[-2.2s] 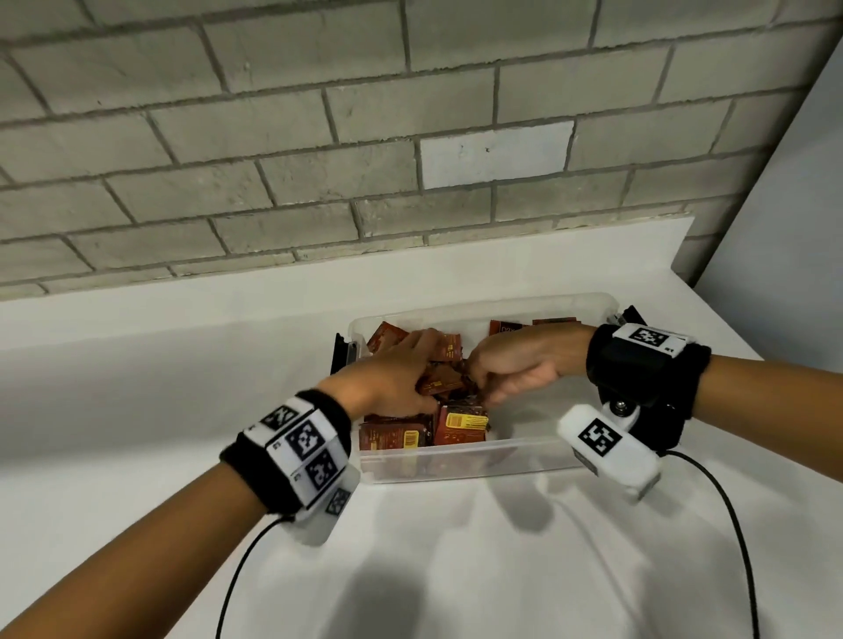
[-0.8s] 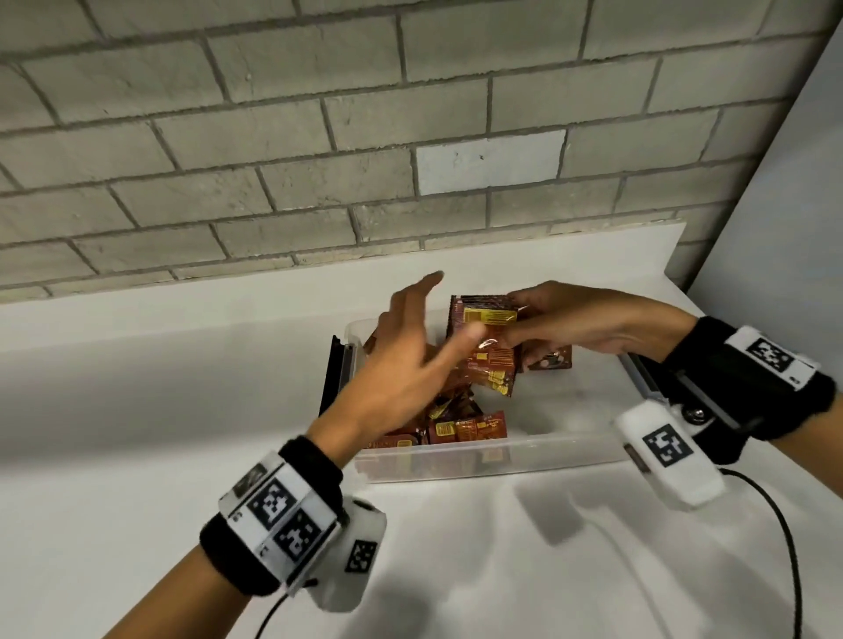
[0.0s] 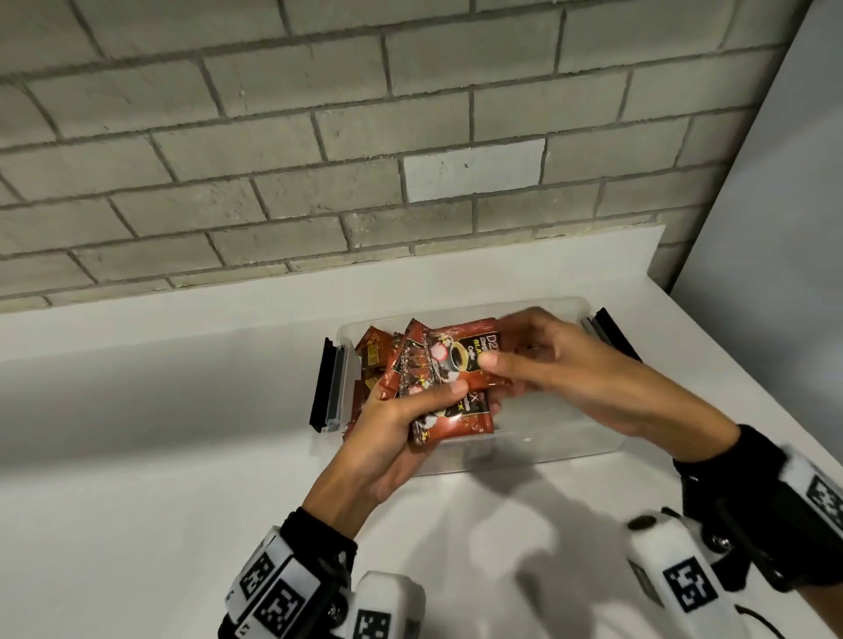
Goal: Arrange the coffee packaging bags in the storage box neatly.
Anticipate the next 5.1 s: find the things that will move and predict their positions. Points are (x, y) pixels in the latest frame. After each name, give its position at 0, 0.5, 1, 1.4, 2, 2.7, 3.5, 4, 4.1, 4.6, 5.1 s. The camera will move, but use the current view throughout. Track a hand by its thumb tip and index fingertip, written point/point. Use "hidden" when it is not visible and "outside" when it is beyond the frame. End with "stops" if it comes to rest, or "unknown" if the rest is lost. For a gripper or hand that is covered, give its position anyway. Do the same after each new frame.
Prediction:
bunch of red coffee sachets: (445, 379) (467, 400) (472, 404) (475, 406) (470, 408) (502, 416) (508, 404) (495, 394) (488, 395) (473, 409) (464, 387)
left hand: (472, 391)/(474, 357) (468, 407)/(464, 376) (474, 400)/(467, 368) (453, 386)/(459, 370) (440, 385)/(455, 359) (494, 410)/(489, 390) (492, 433)/(494, 397) (516, 457)/(507, 398) (517, 460)/(512, 417) (521, 467)/(519, 413) (495, 417)/(499, 385)
right hand: (486, 363)/(481, 334) (527, 371)/(523, 333) (516, 413)/(509, 408) (528, 422)/(521, 413) (508, 420)/(495, 396) (531, 406)/(502, 378) (536, 388)/(497, 339) (509, 393)/(494, 345) (506, 394)/(493, 346) (498, 421)/(463, 363) (431, 423)/(451, 311)

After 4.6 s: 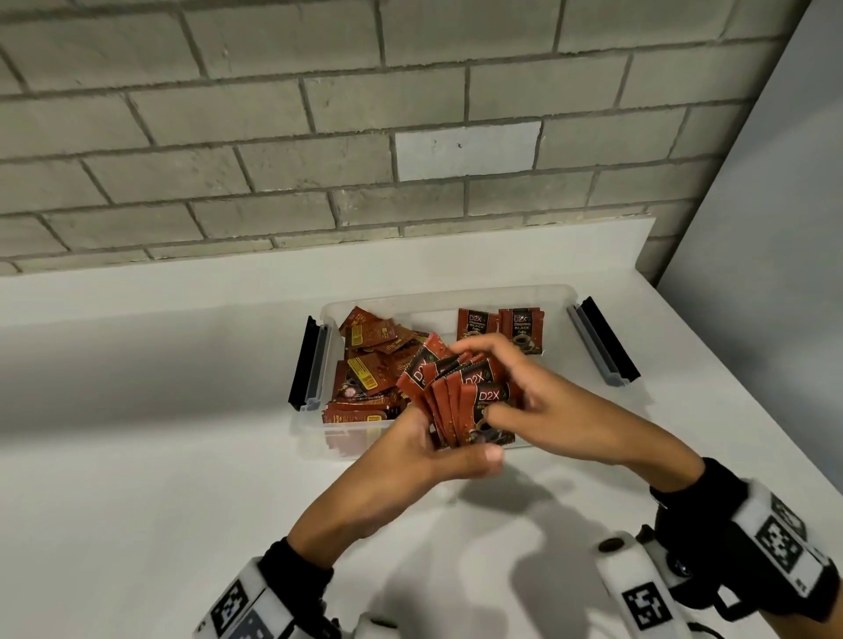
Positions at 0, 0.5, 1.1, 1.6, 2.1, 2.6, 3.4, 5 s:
bunch of red coffee sachets: (454, 390) (445, 378) (466, 358) (500, 310) (552, 295) (549, 334) (543, 323) (541, 315)
left hand: (499, 449)/(500, 396) (476, 399)/(482, 367) (484, 372)/(470, 334) (504, 340)/(498, 296) (559, 338)/(537, 330) (514, 377)/(516, 377) (521, 401)/(542, 366) (511, 387)/(519, 368)
right hand: (478, 403)/(446, 344) (410, 402)/(434, 288) (429, 337)/(429, 305) (444, 293)/(443, 284) (537, 330)/(517, 297) (540, 376)/(531, 346) (543, 331)/(538, 331) (562, 374)/(554, 373)

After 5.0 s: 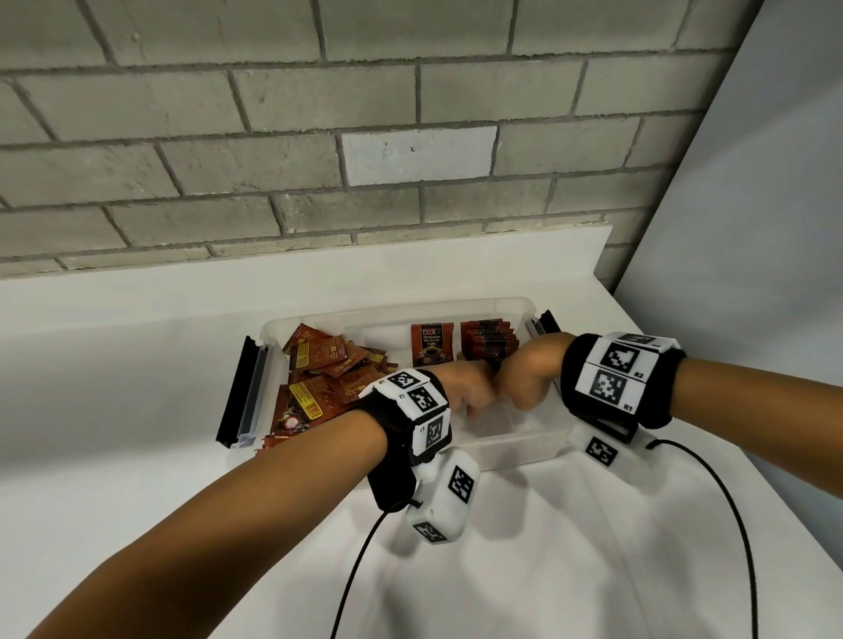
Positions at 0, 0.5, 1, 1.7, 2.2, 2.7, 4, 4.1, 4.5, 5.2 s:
bunch of red coffee sachets: (491, 345) (492, 355) (470, 357) stops
bunch of red coffee sachets: hidden hidden (381, 429) (384, 425) (389, 384) (278, 382) (262, 386) (259, 388) (277, 398) (386, 450)
left hand: (468, 407)/(478, 385) (454, 408)/(483, 386) (346, 391)/(368, 382) (339, 386)/(364, 364) (378, 334)/(393, 336) (297, 378)/(311, 355) (297, 348)/(300, 354) (293, 349)/(282, 356) (299, 365)/(323, 352) (423, 453)/(415, 388)
right hand: (521, 392)/(514, 389) (525, 396)/(511, 395) (437, 414)/(431, 404) (388, 427)/(396, 416) (395, 354)/(377, 349) (361, 403)/(391, 437) (389, 407)/(426, 382) (392, 407)/(428, 386) (407, 322)/(414, 320) (479, 356)/(446, 339)

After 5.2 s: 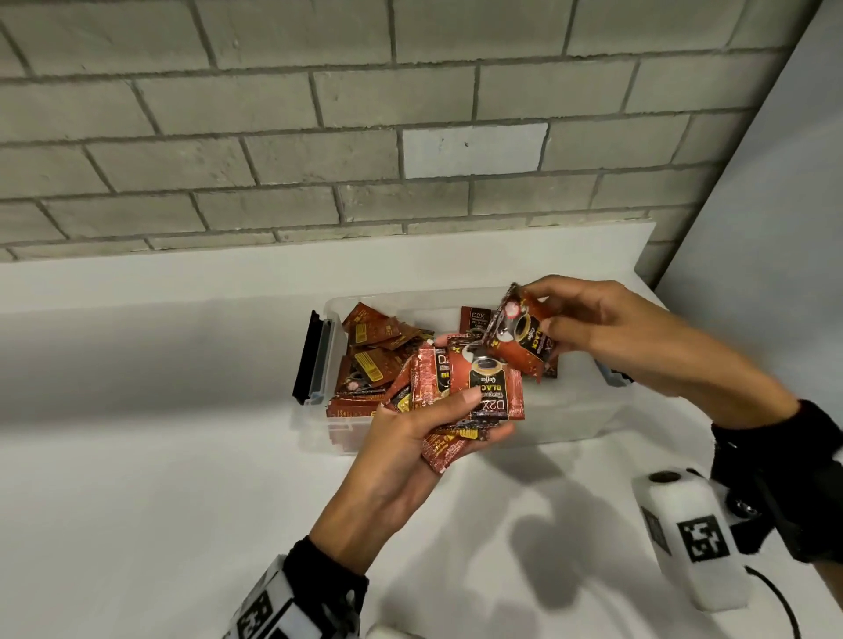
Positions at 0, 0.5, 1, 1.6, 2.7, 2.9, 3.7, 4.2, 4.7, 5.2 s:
bunch of red coffee sachets: (458, 395) (462, 391) (466, 405) (480, 392) (466, 373) (467, 363) (477, 383) (485, 388) (460, 363) (475, 369)
left hand: (487, 403)/(477, 351) (462, 388)/(466, 359) (477, 405)/(461, 374) (451, 387)/(436, 349) (463, 379)/(447, 354) (435, 365)/(427, 348) (464, 353)/(473, 350) (505, 424)/(512, 383) (473, 372)/(479, 357) (458, 376)/(462, 364)
right hand: (535, 325)/(508, 306) (516, 352)/(506, 360) (501, 363)/(471, 361) (513, 371)/(493, 359) (492, 363)/(487, 316) (515, 374)/(511, 319) (505, 414)/(485, 362) (496, 424)/(458, 333) (471, 375)/(461, 295) (508, 360)/(493, 327)

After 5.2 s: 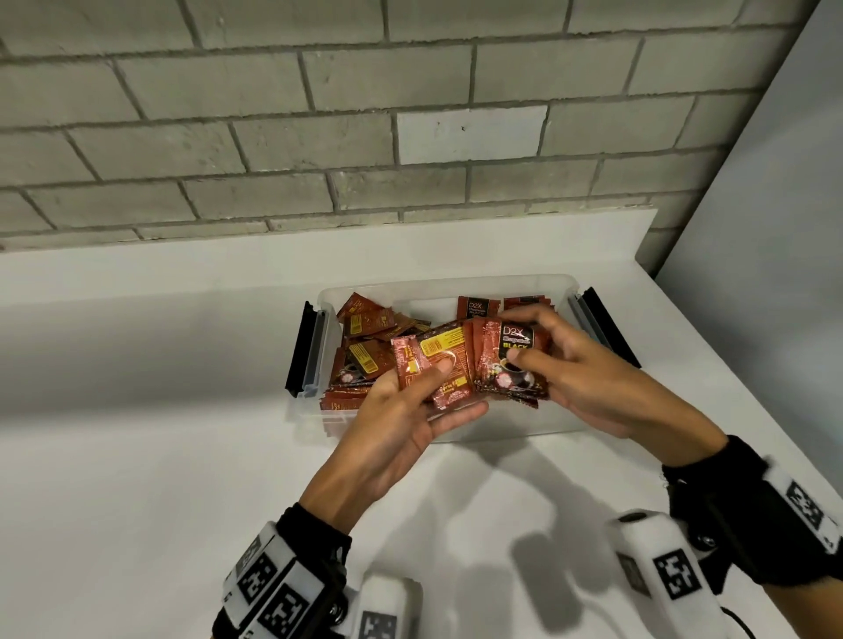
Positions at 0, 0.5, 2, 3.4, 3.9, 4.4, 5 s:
bunch of red coffee sachets: (472, 361) (479, 361) (478, 378) (477, 344) (479, 319) (518, 260) (527, 335)
left hand: (454, 368)/(458, 356) (412, 335)/(432, 340) (443, 362)/(438, 353) (450, 354)/(434, 320) (502, 340)/(465, 298) (528, 309)/(521, 275) (525, 370)/(534, 365)
right hand: (505, 351)/(490, 317) (516, 356)/(511, 311) (511, 375)/(507, 342) (499, 341)/(495, 297) (486, 318)/(470, 257) (486, 247)/(489, 241) (530, 360)/(512, 321)

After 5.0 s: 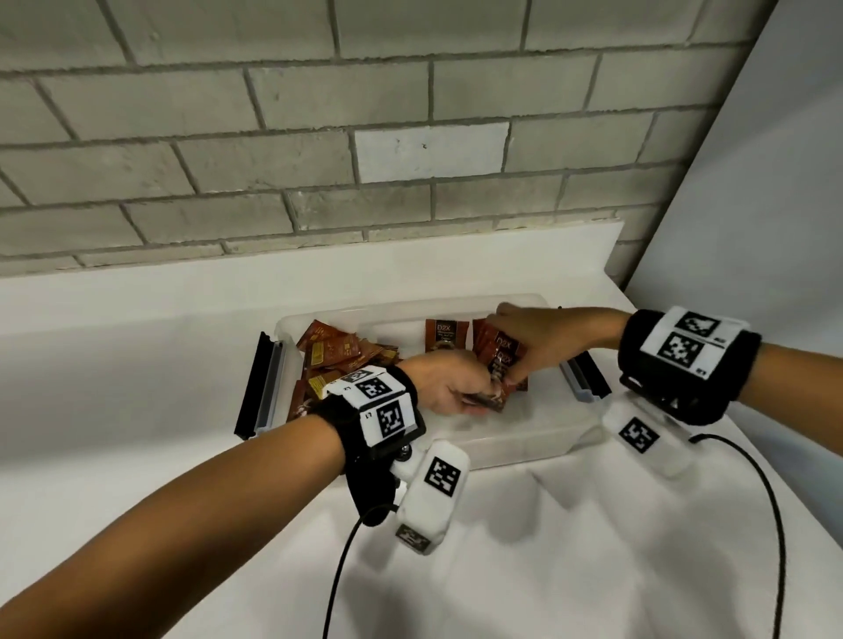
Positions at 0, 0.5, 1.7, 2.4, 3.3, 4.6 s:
bunch of red coffee sachets: (495, 361) (514, 382) (510, 370) (512, 371) hidden hidden
left hand: (495, 397)/(504, 391) (517, 432)/(512, 428) (504, 419)/(528, 398) (509, 418)/(536, 402) unknown
right hand: (498, 388)/(479, 347) (523, 394)/(489, 347) (526, 385)/(509, 324) (529, 382)/(513, 328) unknown

